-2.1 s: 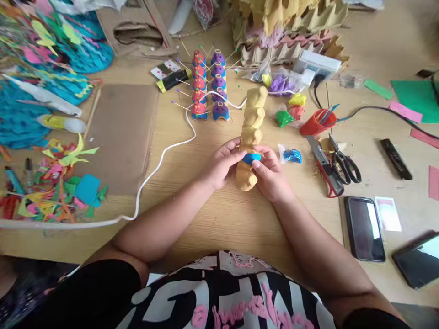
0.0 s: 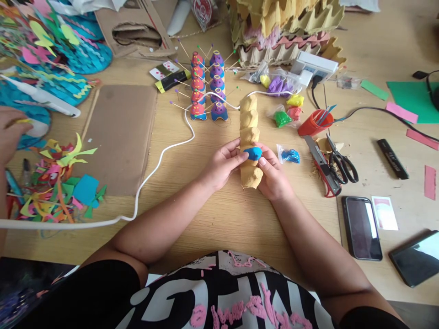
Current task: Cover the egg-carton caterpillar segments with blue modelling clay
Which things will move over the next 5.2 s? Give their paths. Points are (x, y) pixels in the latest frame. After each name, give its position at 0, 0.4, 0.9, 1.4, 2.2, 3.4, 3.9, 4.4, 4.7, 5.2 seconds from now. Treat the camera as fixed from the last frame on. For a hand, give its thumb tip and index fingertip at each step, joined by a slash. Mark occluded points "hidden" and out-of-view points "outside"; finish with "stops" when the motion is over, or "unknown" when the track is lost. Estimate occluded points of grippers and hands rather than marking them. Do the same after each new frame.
left hand: (251, 151)/(252, 141) (250, 150)/(253, 139) (254, 154)/(253, 138) (253, 154)/(252, 139) (254, 156)/(254, 140) (250, 158)/(251, 141) (247, 161)/(251, 142) (250, 156)/(253, 142) stops

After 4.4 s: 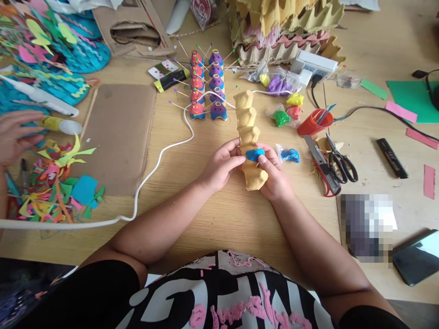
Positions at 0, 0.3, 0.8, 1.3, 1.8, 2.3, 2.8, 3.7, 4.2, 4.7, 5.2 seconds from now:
left hand: (249, 156)/(253, 142) (250, 157)/(252, 141) (250, 156)/(253, 142) (252, 152)/(254, 141) (249, 148)/(250, 141) (241, 140)/(245, 146) (247, 143)/(244, 146) (246, 141)/(244, 144) (248, 143)/(244, 147) (247, 143)/(245, 147) (251, 149)/(250, 156)
right hand: (259, 154)/(255, 146) (257, 154)/(254, 146) (256, 155)/(254, 146) (257, 155)/(255, 146) (255, 157)/(254, 147) (248, 163)/(250, 149) (250, 162)/(251, 151) (250, 162)/(250, 152) (249, 163)/(251, 154) (252, 162)/(254, 153) (246, 165)/(256, 157)

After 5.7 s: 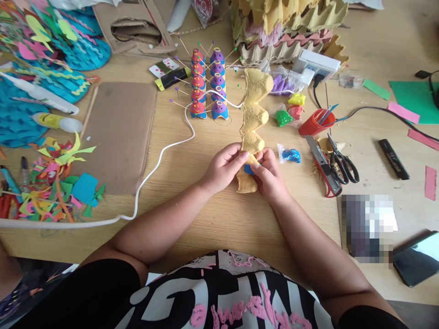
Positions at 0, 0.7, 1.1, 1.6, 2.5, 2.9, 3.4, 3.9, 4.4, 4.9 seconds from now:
yellow egg-carton strip with blue clay: (252, 136) (247, 139) (246, 142) (247, 143) (249, 143) stops
light blue modelling tool: (327, 113) (327, 113) (327, 113) (327, 113) (327, 113) (327, 113) (327, 113) (327, 113) (274, 154) (278, 149)
left hand: (252, 151)/(252, 156) (249, 145)/(247, 148) (245, 141)/(247, 144) (245, 142)/(246, 146) (246, 142)/(247, 146) (246, 142)/(246, 148) (245, 145)/(248, 147) (247, 146)/(248, 146) (245, 146)/(248, 146) (243, 146)/(248, 147)
right hand: (249, 163)/(259, 161) (264, 153)/(260, 158) (253, 164)/(260, 157) (243, 168)/(259, 159) (258, 159)/(260, 161) (314, 127)/(300, 139) (333, 123)/(337, 122) (338, 123)/(346, 126) (282, 135)/(286, 139) (269, 149)/(264, 154)

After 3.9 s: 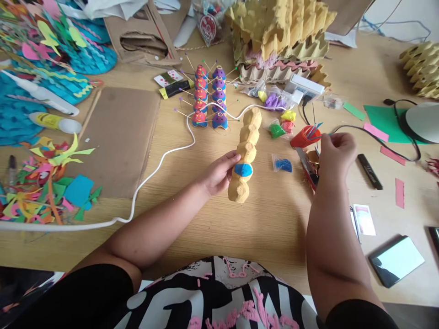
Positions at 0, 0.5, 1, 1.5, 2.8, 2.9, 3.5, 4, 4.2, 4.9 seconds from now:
light blue modelling tool: (313, 131) (271, 165) (274, 160) (268, 166) (265, 172) (264, 172) (267, 170) (264, 171) stops
right hand: (323, 138)/(329, 141) (276, 147)/(279, 150) (264, 159)/(259, 163) (259, 169)/(260, 170) (249, 173)/(253, 175) (250, 172)/(253, 175) (253, 171)/(255, 173) (249, 174)/(251, 173) stops

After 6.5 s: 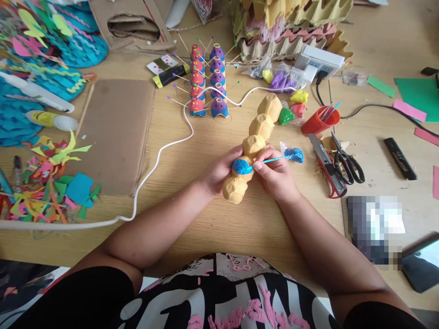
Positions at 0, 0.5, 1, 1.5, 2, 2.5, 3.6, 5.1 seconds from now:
left hand: (248, 147)/(261, 136) (243, 146)/(255, 137) (240, 148)/(257, 142) (241, 144)/(256, 146) (239, 147)/(254, 141) stops
right hand: (252, 164)/(255, 165) (252, 163)/(255, 165) (253, 165)/(255, 166) (262, 160)/(264, 164) (255, 159)/(260, 163) stops

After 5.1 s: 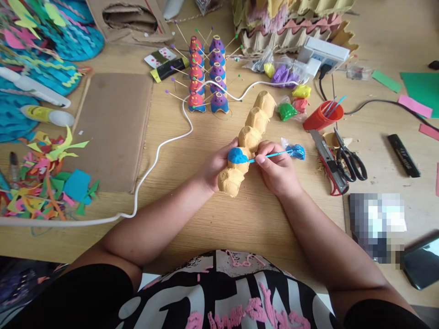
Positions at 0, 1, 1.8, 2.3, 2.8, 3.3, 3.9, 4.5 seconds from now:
right hand: (256, 157)/(261, 160) (256, 156)/(262, 160) (258, 157)/(263, 160) (259, 154)/(262, 157) (258, 154)/(262, 159) (258, 156)/(263, 160) (263, 153)/(267, 159) (251, 158)/(256, 162)

